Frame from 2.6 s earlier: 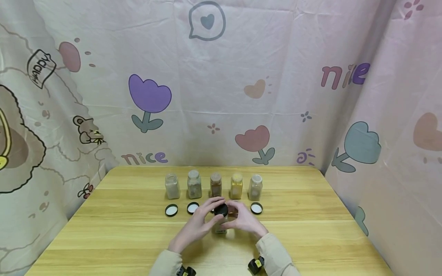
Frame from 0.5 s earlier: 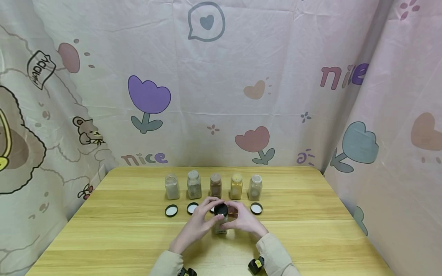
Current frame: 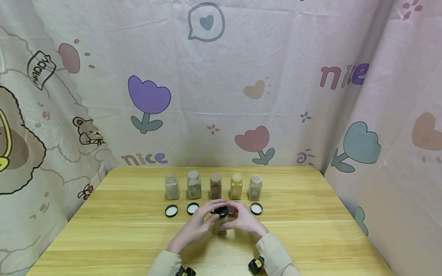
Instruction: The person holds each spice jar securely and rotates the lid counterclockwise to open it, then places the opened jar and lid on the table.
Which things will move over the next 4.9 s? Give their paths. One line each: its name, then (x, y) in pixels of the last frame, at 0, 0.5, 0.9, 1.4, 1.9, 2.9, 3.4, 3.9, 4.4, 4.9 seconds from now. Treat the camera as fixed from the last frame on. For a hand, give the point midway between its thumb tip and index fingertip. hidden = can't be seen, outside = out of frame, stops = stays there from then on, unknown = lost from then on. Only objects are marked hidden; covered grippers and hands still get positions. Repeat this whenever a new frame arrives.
glass spice jar with pale green powder: (221, 225) (221, 225) (221, 225) (221, 225) (221, 226) (222, 226) (231, 223) (244, 223) (263, 218) (275, 206)
black jar lid: (221, 210) (221, 210) (221, 210) (221, 210) (221, 210) (221, 209) (219, 208) (220, 210) (224, 215) (234, 220)
left hand: (219, 212) (220, 211) (220, 211) (219, 211) (221, 212) (222, 210) (220, 208) (224, 213) (227, 218) (235, 225)
right hand: (214, 220) (214, 220) (214, 221) (214, 220) (214, 220) (215, 222) (225, 224) (240, 225) (260, 220) (272, 207)

